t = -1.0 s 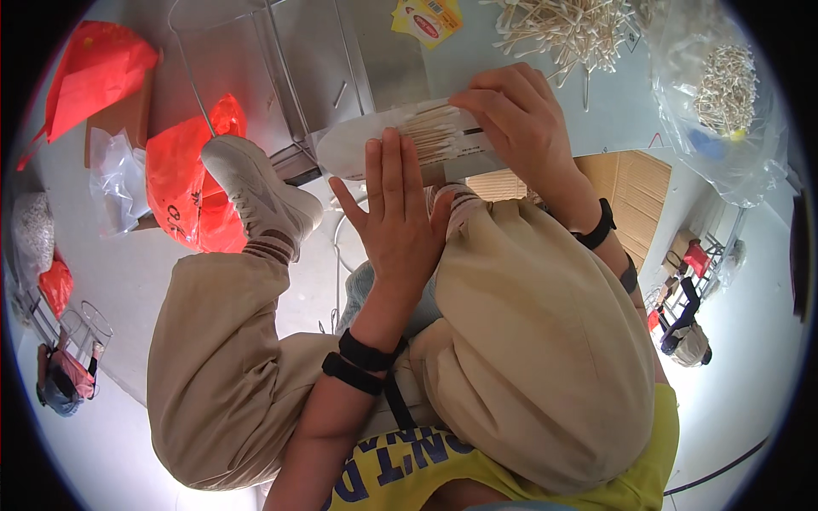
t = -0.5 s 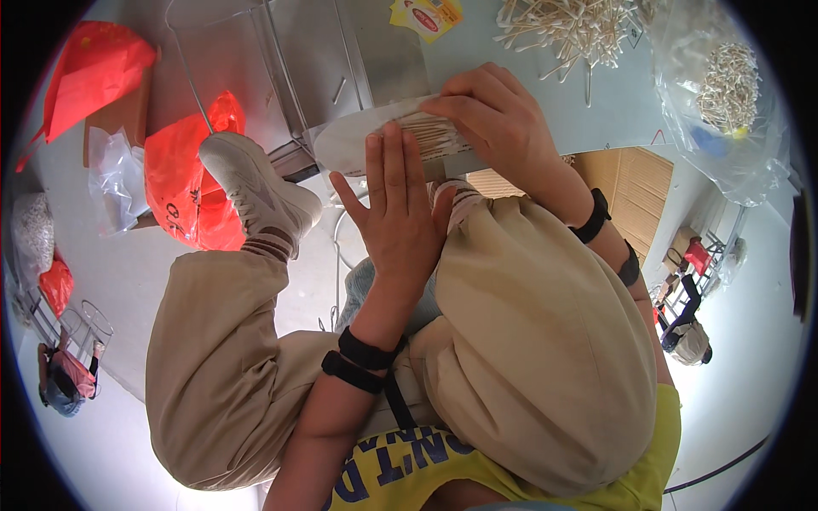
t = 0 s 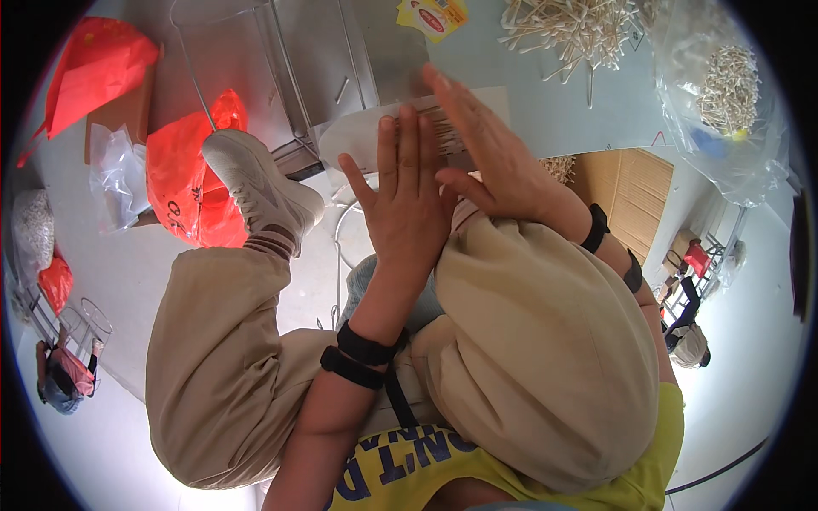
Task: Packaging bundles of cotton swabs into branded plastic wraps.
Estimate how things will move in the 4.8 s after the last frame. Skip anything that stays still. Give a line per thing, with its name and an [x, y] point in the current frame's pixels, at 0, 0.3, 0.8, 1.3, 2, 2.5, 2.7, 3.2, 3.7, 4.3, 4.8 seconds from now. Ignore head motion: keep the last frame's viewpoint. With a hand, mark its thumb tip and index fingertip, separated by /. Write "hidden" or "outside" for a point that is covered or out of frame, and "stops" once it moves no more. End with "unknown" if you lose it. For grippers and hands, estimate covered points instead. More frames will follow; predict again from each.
bundle of cotton swabs in clear wrap: [428, 133] [431, 129] [425, 123] [423, 110] [417, 114] [423, 113] [418, 114] [428, 113] stops
single cotton swab: [589, 88] [589, 88] [589, 88] [589, 88] [589, 88] [588, 87] [593, 120] [472, 88] hidden hidden hidden
left hand: [450, 173]/[421, 118] [467, 166]/[432, 111] [466, 155]/[438, 95] [447, 163]/[414, 107] [444, 159]/[406, 105] [450, 157]/[409, 105] [447, 158]/[408, 107] [455, 158]/[414, 108] [455, 161]/[418, 106] stops
right hand: [439, 167]/[440, 80] [457, 152]/[473, 49] [491, 127]/[468, 41] [486, 124]/[484, 103] [575, 147]/[580, 140] [577, 93]/[599, 82] [582, 123]/[592, 112] [508, 109]/[489, 88] [487, 110]/[466, 82] [474, 110]/[477, 104] [468, 108]/[474, 103]

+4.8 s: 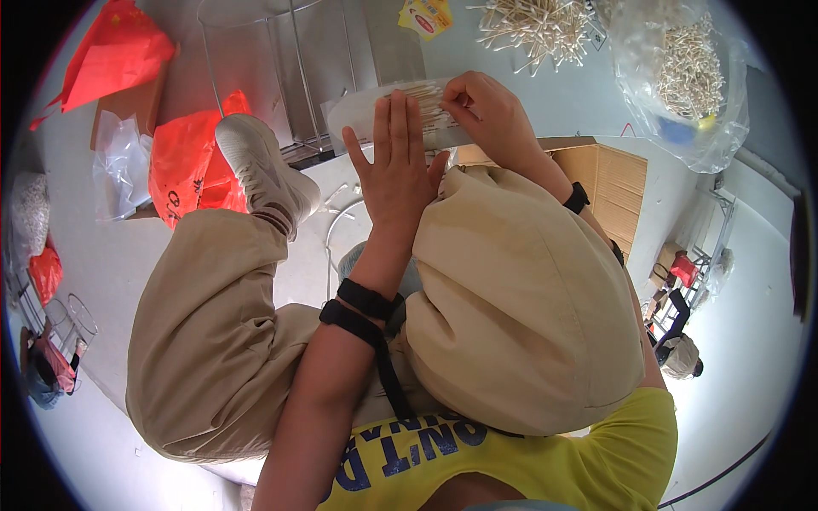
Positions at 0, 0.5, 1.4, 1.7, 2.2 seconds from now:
bundle of cotton swabs in clear wrap: [421, 110] [421, 110] [424, 108] [408, 112] [403, 113]
yellow brand label: [424, 19] [425, 19] [444, 33] [441, 94] [426, 106]
left hand: [443, 153]/[410, 100] [450, 152]/[417, 99] [449, 154]/[418, 97] [430, 145]/[380, 104] [433, 148]/[392, 105]
right hand: [449, 103]/[455, 98] [436, 19]/[455, 7] [453, 35]/[462, 36] [456, 96]/[463, 106] [446, 110]/[456, 119]

